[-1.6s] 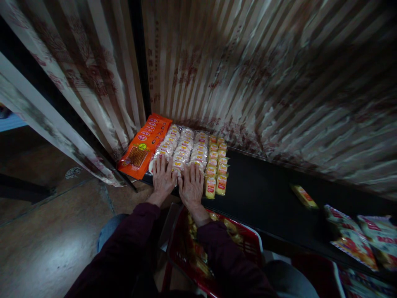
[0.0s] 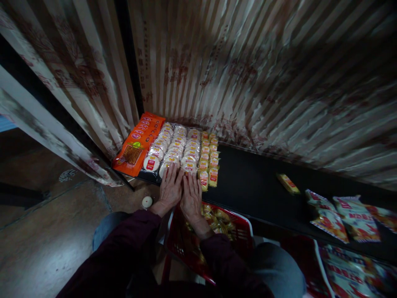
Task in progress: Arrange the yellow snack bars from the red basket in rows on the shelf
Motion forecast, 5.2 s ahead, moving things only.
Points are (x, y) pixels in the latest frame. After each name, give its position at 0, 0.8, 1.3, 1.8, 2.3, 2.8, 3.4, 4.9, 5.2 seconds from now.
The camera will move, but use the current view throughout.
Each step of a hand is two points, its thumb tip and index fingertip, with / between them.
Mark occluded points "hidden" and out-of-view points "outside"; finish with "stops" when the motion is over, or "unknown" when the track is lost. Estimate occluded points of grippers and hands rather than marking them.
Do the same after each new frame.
left hand: (180, 182)/(182, 169) (177, 177)/(174, 165) (177, 175)/(173, 162) (177, 176)/(175, 163) (173, 170)/(170, 158) (170, 166)/(163, 153) (171, 166)/(164, 153) (177, 168)/(174, 155) (194, 182)/(195, 167)
right hand: (185, 190)/(183, 175) (182, 185)/(182, 173) (181, 185)/(182, 172) (182, 187)/(181, 173) (179, 182)/(176, 168) (160, 152)/(160, 144) (156, 150)/(156, 144) (185, 175)/(186, 162) (213, 180)/(219, 169)

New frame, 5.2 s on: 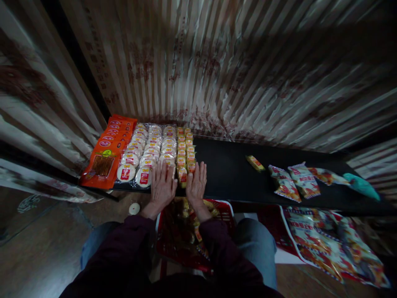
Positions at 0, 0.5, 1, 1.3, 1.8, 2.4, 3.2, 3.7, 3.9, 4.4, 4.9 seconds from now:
left hand: (174, 180)/(172, 166) (185, 186)/(188, 169) (187, 179)/(183, 162) (187, 167)/(183, 153) (188, 162)/(184, 149) (192, 158)/(187, 147) (188, 150)/(184, 140) (180, 140)/(176, 134) (178, 139)/(175, 134) (189, 161)/(185, 151) (188, 183)/(187, 168)
right hand: (191, 175)/(196, 163) (192, 170)/(195, 161) (196, 162)/(199, 157) (193, 155)/(195, 149) (197, 150)/(198, 145) (197, 142)/(194, 139) (198, 136)/(196, 134) (194, 140)/(193, 136) (194, 140)/(193, 137) (196, 152)/(194, 146) (197, 160)/(194, 154)

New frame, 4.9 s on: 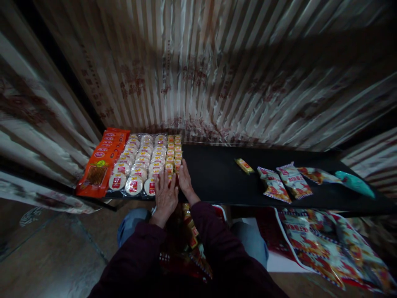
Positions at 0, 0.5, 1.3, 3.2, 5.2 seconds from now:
left hand: (175, 188)/(174, 174) (181, 217)/(188, 208) (182, 247)/(184, 237) (177, 232)/(175, 231) (184, 233)/(181, 226)
right hand: (182, 165)/(183, 160) (204, 198)/(202, 188) (186, 240)/(182, 225) unknown

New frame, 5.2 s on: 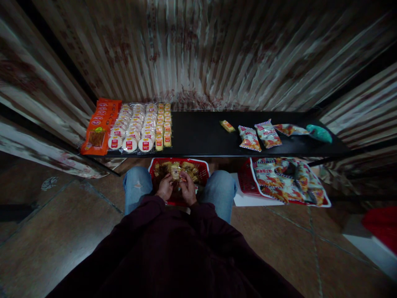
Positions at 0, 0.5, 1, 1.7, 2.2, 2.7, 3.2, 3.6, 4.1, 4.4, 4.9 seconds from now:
yellow snack bar with red label: (176, 172) (175, 177) (176, 174) (175, 177) (175, 161) (169, 147) (167, 144) (168, 143) (168, 143) (168, 145) (167, 140)
right hand: (181, 181)/(181, 172) (180, 181)/(176, 175) (179, 181)/(176, 175) (180, 179)/(179, 176) (177, 167)/(176, 161) (172, 151)/(172, 146) (171, 149)/(172, 143) (171, 148)/(172, 141) (169, 145)/(172, 139) (170, 145)/(171, 141) (169, 142)/(171, 141)

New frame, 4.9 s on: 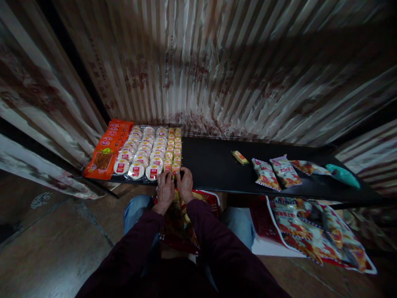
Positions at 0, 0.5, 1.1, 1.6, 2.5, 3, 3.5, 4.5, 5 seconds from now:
yellow snack bar with red label: hidden hidden hidden hidden (179, 213) (170, 208) (174, 211) (177, 212) (178, 212)
left hand: (171, 181)/(172, 172) (172, 180)/(173, 172) (173, 191)/(176, 182) (172, 231)/(177, 227) (176, 228)/(177, 226) (173, 218)/(171, 219) (175, 219)/(172, 212) (178, 218)/(176, 213) (179, 219)/(175, 214)
right hand: (178, 172)/(180, 169) (179, 173)/(180, 167) (183, 183)/(184, 175) (178, 225)/(173, 220) (181, 218)/(180, 210) (173, 223)/(171, 219) (176, 220)/(177, 211) (180, 217)/(178, 212) (181, 217)/(180, 212)

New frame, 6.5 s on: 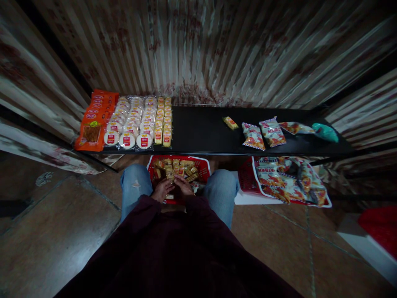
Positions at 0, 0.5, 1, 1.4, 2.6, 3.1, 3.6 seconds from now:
yellow snack bar with red label: (170, 176) (170, 177) (171, 177) (171, 175) (179, 174) (179, 174) (181, 172)
left hand: (170, 181)/(170, 179) (167, 181)/(169, 179) (169, 182)/(169, 180) (175, 181)/(171, 181) (175, 183)/(177, 176) (176, 182)/(178, 177) (177, 179)/(179, 172)

